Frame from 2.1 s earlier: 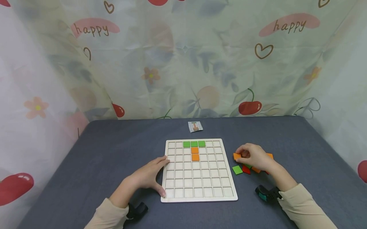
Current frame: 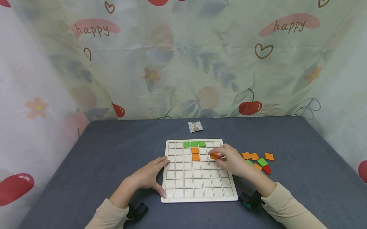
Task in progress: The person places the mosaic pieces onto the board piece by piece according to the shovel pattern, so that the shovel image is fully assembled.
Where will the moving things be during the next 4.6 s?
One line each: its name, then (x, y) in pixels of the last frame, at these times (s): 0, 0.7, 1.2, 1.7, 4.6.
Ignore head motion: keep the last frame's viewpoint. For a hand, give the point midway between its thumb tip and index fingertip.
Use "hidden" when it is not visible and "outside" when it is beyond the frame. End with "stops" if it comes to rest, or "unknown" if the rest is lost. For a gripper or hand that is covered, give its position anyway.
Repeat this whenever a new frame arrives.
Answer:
orange square mosaic tile: (214, 156) (205, 161) (200, 163) (198, 165) (196, 165)
right hand: (212, 156) (202, 160) (199, 162) (198, 164) (240, 154)

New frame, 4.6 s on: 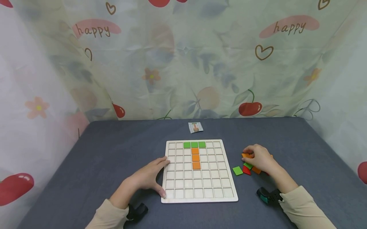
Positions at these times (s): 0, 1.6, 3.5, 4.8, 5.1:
orange square mosaic tile: (247, 156) (233, 155) (200, 174) (197, 174) (197, 174)
right hand: (240, 155) (226, 156) (199, 172) (200, 171) (211, 163)

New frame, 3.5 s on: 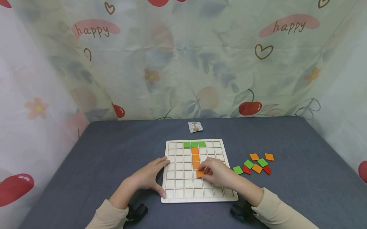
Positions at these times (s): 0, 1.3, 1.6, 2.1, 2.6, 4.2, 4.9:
orange square mosaic tile: (255, 157) (255, 157) (255, 157) (254, 156) (254, 156) (233, 156) (221, 163)
right hand: (199, 172) (200, 171) (211, 163) (242, 152) (248, 155) (227, 155) (215, 163)

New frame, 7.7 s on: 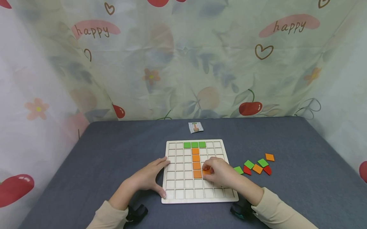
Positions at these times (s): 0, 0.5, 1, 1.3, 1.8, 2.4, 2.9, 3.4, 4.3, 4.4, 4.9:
orange square mosaic tile: (257, 169) (257, 169) (257, 169) (257, 169) (257, 168) (255, 162) (242, 162) (230, 164) (212, 171) (210, 171) (200, 172)
right hand: (202, 172) (211, 163) (238, 156) (249, 163) (252, 167) (249, 163) (236, 162) (225, 164) (209, 171) (208, 171) (200, 171)

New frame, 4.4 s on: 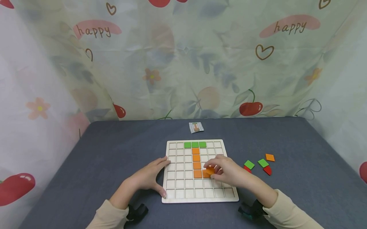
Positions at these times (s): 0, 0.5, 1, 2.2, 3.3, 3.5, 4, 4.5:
orange square mosaic tile: (210, 171) (201, 172) (192, 174) (189, 174) stops
right hand: (208, 170) (200, 171) (191, 173) (197, 165) (261, 150) (265, 153) stops

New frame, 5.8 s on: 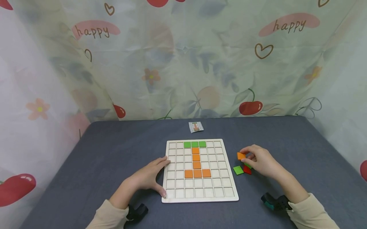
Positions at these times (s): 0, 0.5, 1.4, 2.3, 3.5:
orange square mosaic tile: (241, 156) (231, 162) (217, 171) (203, 182) (199, 183)
right hand: (238, 156) (229, 161) (215, 170) (202, 180) (198, 179)

